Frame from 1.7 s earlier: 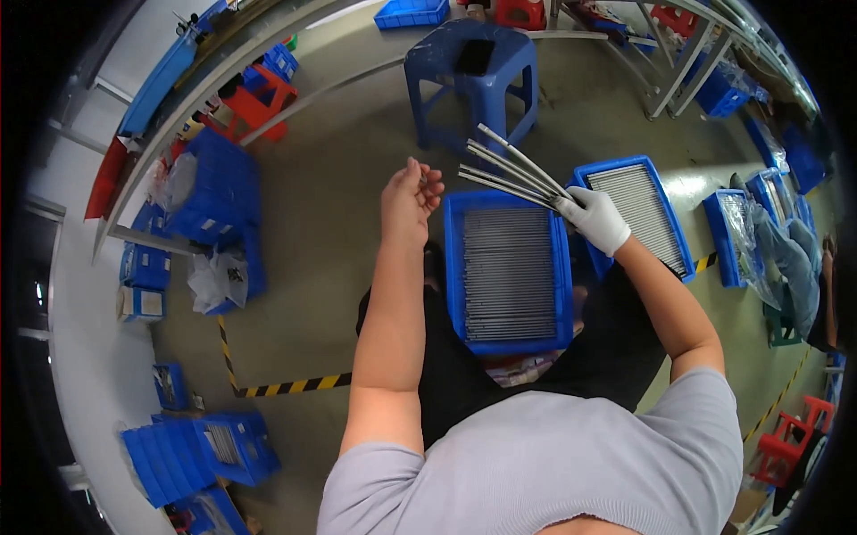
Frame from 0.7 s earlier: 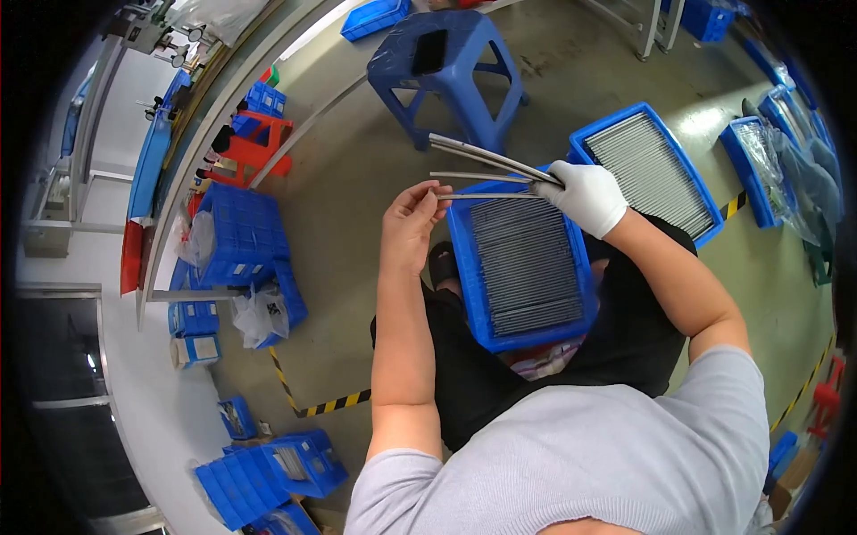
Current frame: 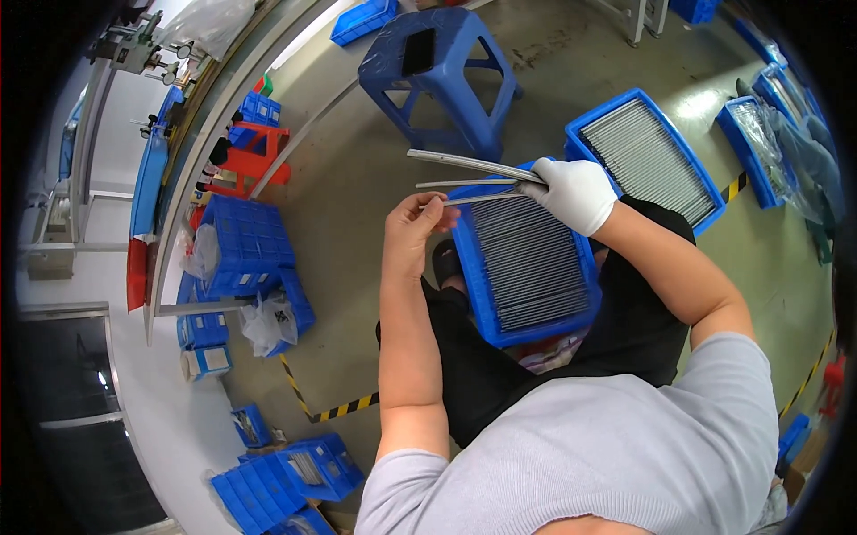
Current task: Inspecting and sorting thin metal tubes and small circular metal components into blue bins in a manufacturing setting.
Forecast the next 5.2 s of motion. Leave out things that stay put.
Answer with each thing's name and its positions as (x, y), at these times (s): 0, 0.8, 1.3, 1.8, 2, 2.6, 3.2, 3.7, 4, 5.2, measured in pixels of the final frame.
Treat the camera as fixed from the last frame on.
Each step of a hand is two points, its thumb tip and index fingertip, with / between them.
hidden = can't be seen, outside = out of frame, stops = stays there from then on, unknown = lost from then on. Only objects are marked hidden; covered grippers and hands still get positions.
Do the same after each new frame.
bunch of thin metal tubes: (491, 178) (491, 193) (488, 197) (493, 214) (491, 218) (484, 226) (485, 232) (482, 235) (479, 236) (488, 230)
small round metal ring gauge: (441, 202) (428, 204) (437, 206) (411, 197) (417, 201) (424, 214) (427, 220) (423, 225) (419, 222) (409, 213)
left hand: (438, 198)/(444, 197) (424, 196)/(432, 195) (438, 203)/(441, 196) (399, 191)/(414, 187) (407, 196)/(421, 190) (435, 221)/(436, 202) (434, 227)/(434, 206) (428, 239)/(425, 209) (420, 238)/(424, 211) (417, 218)/(416, 198)
right hand: (523, 186)/(545, 182) (530, 198)/(549, 192) (526, 202)/(546, 197) (522, 215)/(532, 232) (520, 222)/(531, 236) (514, 239)/(522, 246) (517, 247)/(523, 255) (512, 253)/(521, 265) (513, 252)/(522, 265) (515, 232)/(538, 251)

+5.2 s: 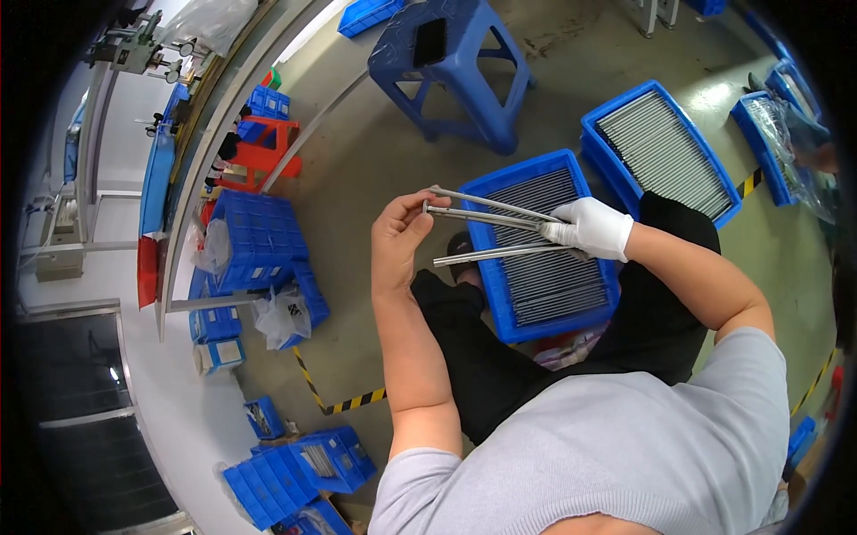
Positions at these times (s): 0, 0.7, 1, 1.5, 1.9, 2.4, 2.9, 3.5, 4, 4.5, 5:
bunch of thin metal tubes: (506, 225) (507, 224) (511, 221) (507, 226) (509, 227) (508, 230) (509, 233) (516, 225) (503, 200) (511, 217) (544, 216)
small round metal ring gauge: (426, 207) (429, 211) (407, 197) (426, 201) (429, 205) (427, 210) (445, 217) (370, 197) hidden hidden hidden
left hand: (434, 213)/(432, 192) (438, 216)/(433, 192) (403, 199)/(407, 189) (427, 202)/(430, 193) (433, 206)/(434, 195) (435, 217)/(433, 197) (452, 226)/(453, 204) (379, 198)/(386, 187) (525, 181)/(536, 196) (505, 218)/(505, 217) (518, 215)/(509, 195)
right hand: (535, 228)/(557, 246) (538, 233)/(556, 235) (541, 228)/(564, 230) (538, 235)/(560, 233) (544, 235)/(565, 230) (542, 240)/(564, 236) (539, 244)/(560, 240) (540, 229)/(555, 248) (509, 238)/(518, 241) (534, 232)/(531, 212) (540, 229)/(559, 246)

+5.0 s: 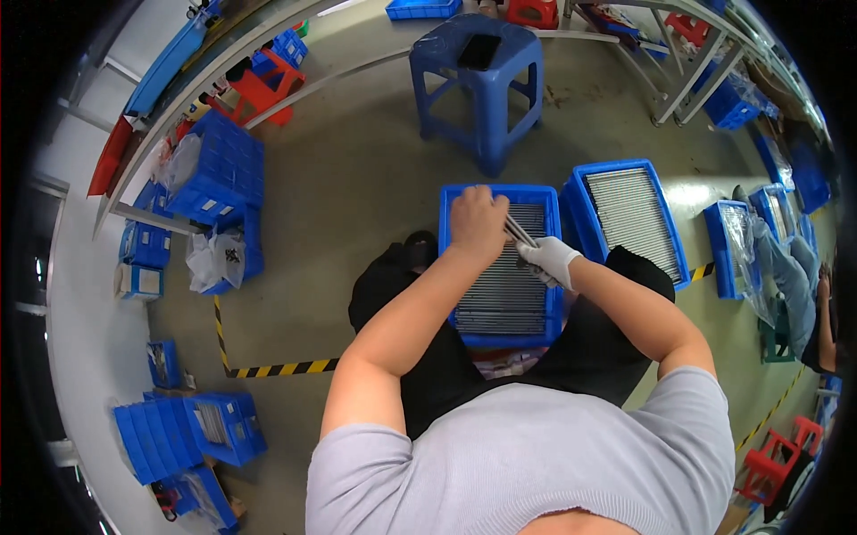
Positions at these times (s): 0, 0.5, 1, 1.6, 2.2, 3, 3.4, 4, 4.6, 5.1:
bunch of thin metal tubes: (518, 234) (524, 185) (525, 185) (527, 184) (523, 185) (516, 189) (518, 195) (509, 211) (505, 217) (498, 240)
small round metal ring gauge: hidden (451, 177) (449, 175) (454, 178) (455, 182) (448, 180) (458, 187) (446, 184) (457, 195) (432, 179)
left hand: (496, 226)/(493, 206) (447, 178)/(448, 171) (443, 159)/(457, 171) (451, 171)/(455, 173) (455, 184)/(457, 178) (450, 175)/(453, 172) (459, 185)/(463, 179) (446, 175)/(452, 181) (463, 202)/(468, 188) (427, 165)/(438, 175)
right hand: (511, 244)/(522, 265) (541, 204)/(549, 212) (541, 207)/(552, 210) (544, 208)/(558, 208) (543, 206)/(552, 208) (539, 211)/(552, 217) (539, 214)/(555, 222) (529, 226)/(542, 236) (527, 232)/(542, 239) (520, 242)/(530, 271)

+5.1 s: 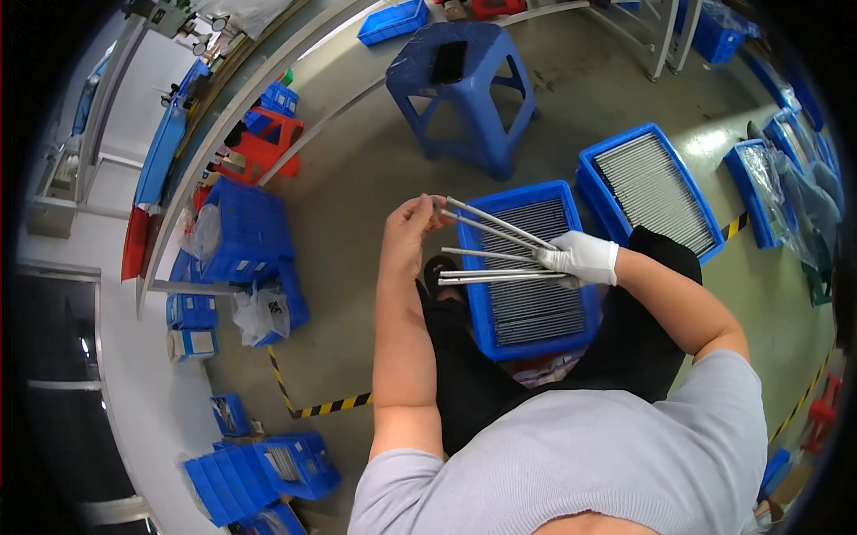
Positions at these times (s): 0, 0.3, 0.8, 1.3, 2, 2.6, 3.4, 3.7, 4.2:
bunch of thin metal tubes: (512, 254) (511, 255) (512, 260) (510, 262) (512, 266) (508, 262) (518, 239) (542, 202) (569, 165)
small round metal ring gauge: (435, 207) (439, 212) (448, 219) (442, 208) (445, 218) (436, 210) hidden hidden hidden
left hand: (427, 196)/(441, 201) (434, 200)/(449, 207) (449, 218)/(455, 209) (438, 205)/(448, 200) (450, 219)/(455, 206) (435, 207)/(442, 200) (464, 209)/(467, 226) (405, 203)/(412, 222) (514, 221)/(518, 238)
right hand: (532, 254)/(551, 277) (530, 254)/(546, 279) (531, 262)/(550, 284) (528, 263)/(552, 285) (529, 267)/(551, 287) (529, 268)/(548, 290) (537, 250)/(548, 261) (560, 214)/(564, 229) (554, 167)/(549, 179)

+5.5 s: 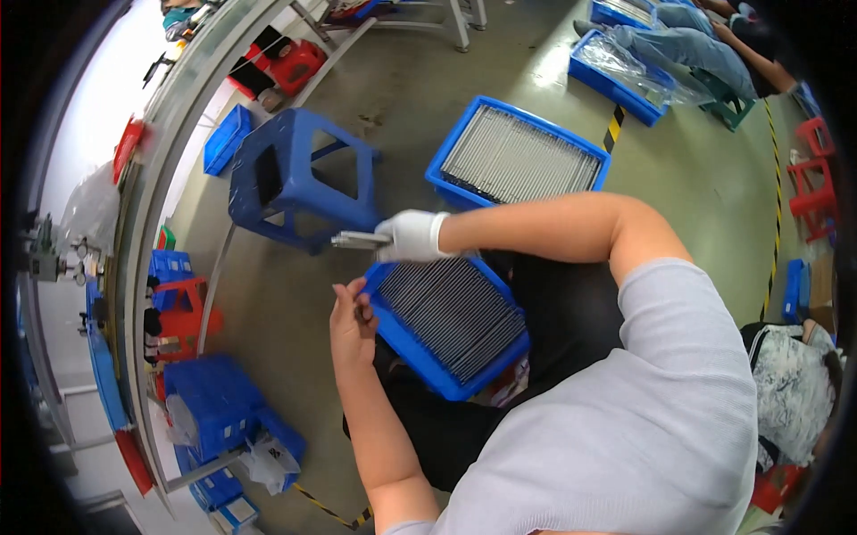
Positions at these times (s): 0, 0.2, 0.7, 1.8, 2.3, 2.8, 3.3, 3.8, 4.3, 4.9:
bunch of thin metal tubes: (375, 241) (451, 191) (540, 190) (570, 193) (572, 191) (566, 195) hidden hidden hidden hidden
small round metal ring gauge: hidden hidden (377, 320) (372, 322) (373, 320) (360, 322) (315, 316) (311, 333) (309, 339) (302, 325)
bunch of thin metal tubes: hidden hidden hidden hidden hidden hidden hidden (432, 274) (430, 283) (412, 277)
left hand: (345, 288)/(362, 284) (360, 297)/(362, 299) (371, 299)/(371, 301) (369, 300)/(372, 302) (366, 300)/(371, 302) (365, 317)/(358, 304) (298, 311)/(316, 306) (291, 331)/(313, 322) (289, 336)/(312, 326) (285, 323)/(299, 318)
right hand: (378, 271)/(388, 267) (445, 199)/(442, 196) (529, 196)/(529, 195) (569, 186)/(565, 181) (567, 189)/(564, 186) (561, 196)/(558, 189) (432, 180)/(433, 174) (448, 261)/(447, 257) (447, 262)/(446, 260) (426, 281)/(438, 265)

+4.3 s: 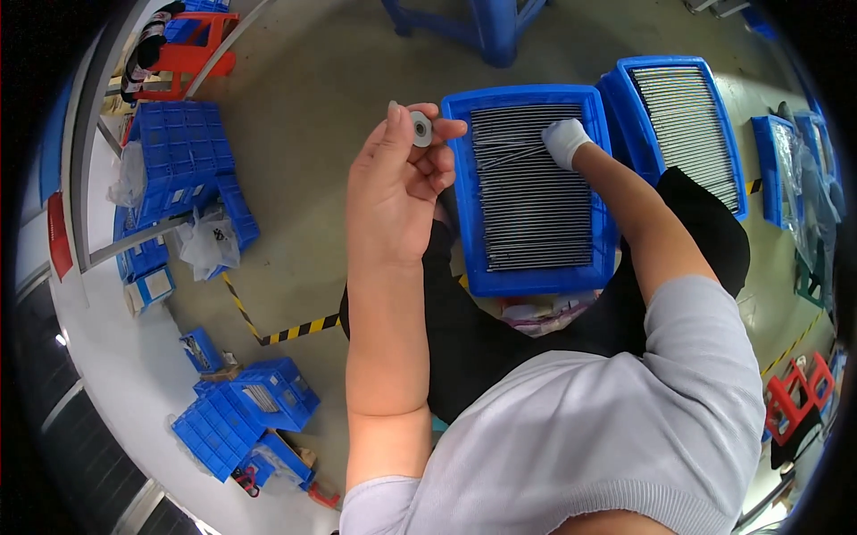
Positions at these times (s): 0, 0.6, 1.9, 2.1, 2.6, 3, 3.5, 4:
small round metal ring gauge: (419, 128) (405, 99) (439, 114) (445, 115) (464, 122) (462, 127) (424, 116) (454, 129)
bunch of thin metal tubes: (522, 147) (526, 133) (566, 102) (561, 100) (551, 109) (547, 114) (548, 117) (549, 127)
left hand: (390, 104)/(433, 112) (383, 80)/(404, 86) (431, 100)/(441, 96) (437, 107)/(442, 104) (461, 118)/(464, 111) (456, 118)/(458, 117) (414, 105)/(427, 98) (469, 137)/(464, 108)
right hand: (555, 144)/(553, 141) (539, 149)/(556, 142) (597, 134)/(614, 128) (603, 130)/(619, 122) (590, 137)/(606, 129) (587, 142)/(603, 132) (593, 141)/(612, 138) (588, 153)/(608, 149)

